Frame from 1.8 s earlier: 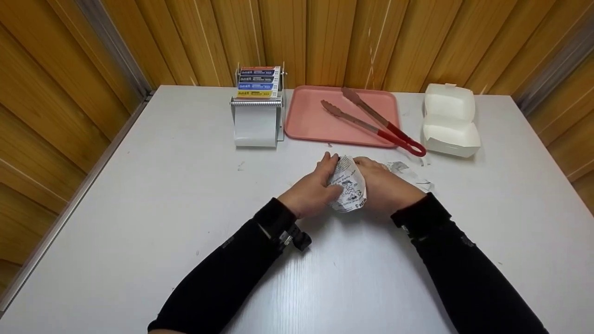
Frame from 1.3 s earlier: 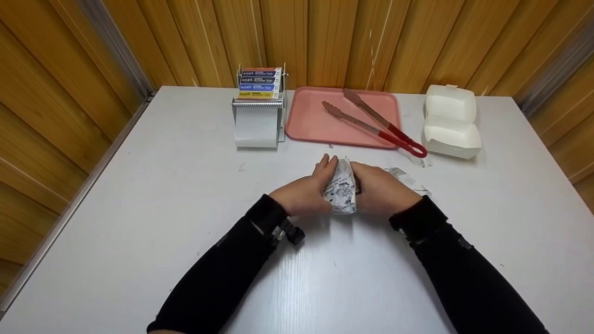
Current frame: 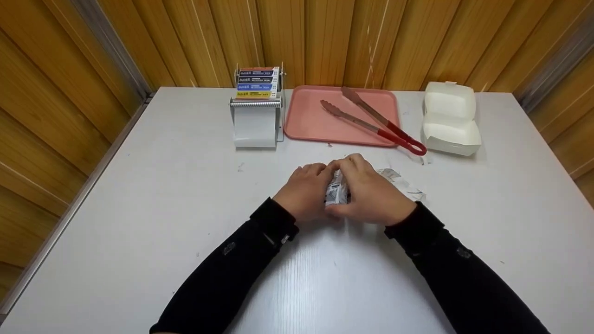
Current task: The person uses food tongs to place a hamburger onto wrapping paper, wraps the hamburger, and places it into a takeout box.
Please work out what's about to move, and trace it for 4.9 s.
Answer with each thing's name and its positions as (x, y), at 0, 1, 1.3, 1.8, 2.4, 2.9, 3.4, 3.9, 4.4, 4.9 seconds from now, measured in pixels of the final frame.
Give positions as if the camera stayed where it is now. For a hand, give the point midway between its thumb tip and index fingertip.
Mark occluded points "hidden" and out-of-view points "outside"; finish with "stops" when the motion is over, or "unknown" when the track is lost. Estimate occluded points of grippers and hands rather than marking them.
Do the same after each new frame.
hamburger wrapped in newsprint-pattern paper: (339, 189) (349, 190) (348, 191) (348, 190) (339, 189) (340, 191) (344, 193) (343, 185) (353, 191) (362, 192)
left hand: (344, 193) (347, 194) (347, 195) (344, 197) (346, 192) (340, 200) (349, 196) (356, 216) (361, 221) (363, 210)
right hand: (334, 193) (360, 189) (365, 192) (367, 185) (340, 188) (342, 201) (342, 197) (348, 198) (380, 197) (405, 184)

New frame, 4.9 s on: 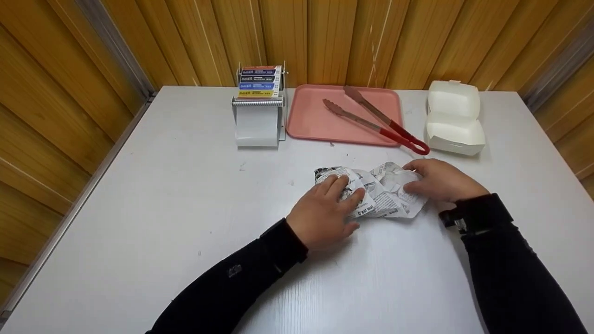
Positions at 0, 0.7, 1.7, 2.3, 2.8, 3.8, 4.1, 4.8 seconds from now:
hamburger wrapped in newsprint-pattern paper: (364, 192) (362, 191) (356, 186) (351, 183) (343, 181) (336, 185) stops
left hand: (365, 210) (353, 194) (354, 196) (351, 195) (346, 202) (326, 175) stops
right hand: (408, 183) (403, 165) (367, 182) (357, 195) (352, 200) (344, 193) (352, 186) (346, 189)

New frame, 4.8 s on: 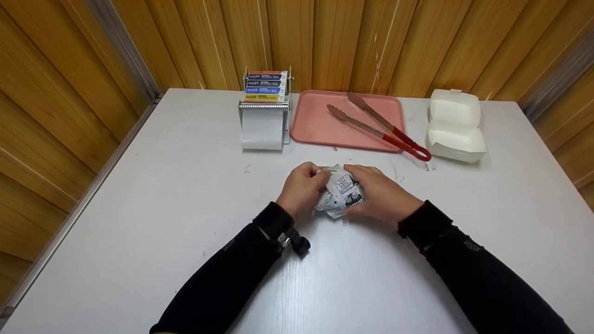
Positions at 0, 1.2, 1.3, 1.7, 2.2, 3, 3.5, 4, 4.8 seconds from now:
left hand: (331, 179) (347, 197) (348, 197) (346, 194) (345, 193) (308, 145) (252, 123) (252, 122) (257, 130)

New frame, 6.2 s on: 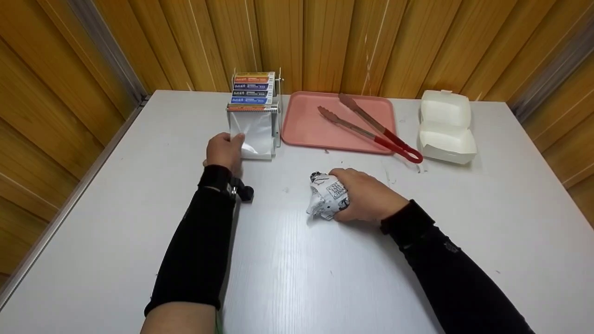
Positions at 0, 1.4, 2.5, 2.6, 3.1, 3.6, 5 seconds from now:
orange sticker label: (251, 108) (251, 108) (266, 104) (265, 104) (266, 102) (265, 104) (257, 101)
left hand: (246, 142) (229, 110) (233, 107) (233, 107) (233, 106) (238, 112) (268, 112)

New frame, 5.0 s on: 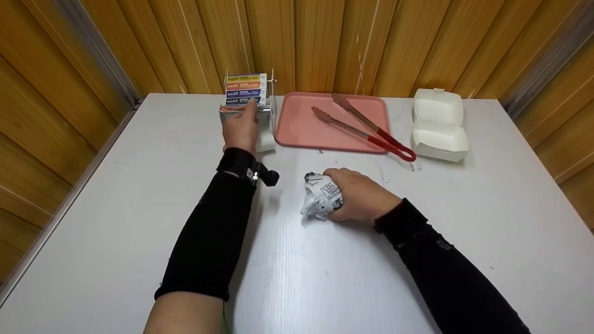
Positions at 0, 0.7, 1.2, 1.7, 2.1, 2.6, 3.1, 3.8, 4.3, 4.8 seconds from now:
hamburger wrapped in newsprint-pattern paper: (324, 196) (324, 196) (324, 196) (324, 195) (324, 193) (321, 196) (302, 185) stops
left hand: (260, 114) (262, 120) (259, 121) (257, 121) (259, 123) (258, 123) (257, 124) (258, 122) (256, 125) (253, 128)
right hand: (331, 200) (330, 200) (330, 201) (330, 200) (331, 196) (321, 198) (294, 156) (262, 114) stops

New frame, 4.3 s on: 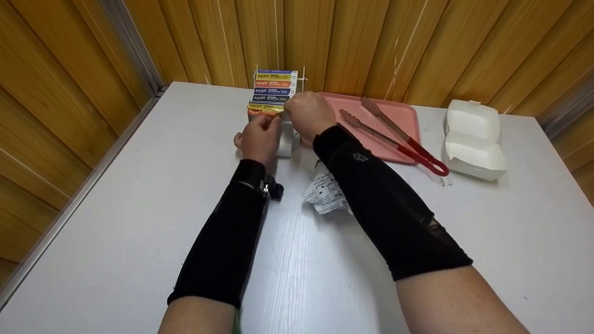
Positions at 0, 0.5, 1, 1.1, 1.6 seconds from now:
orange sticker label: (264, 113) (262, 115) (257, 117) (255, 119) (254, 147)
left hand: (284, 124) (280, 128) (271, 136) (268, 138) (265, 153)

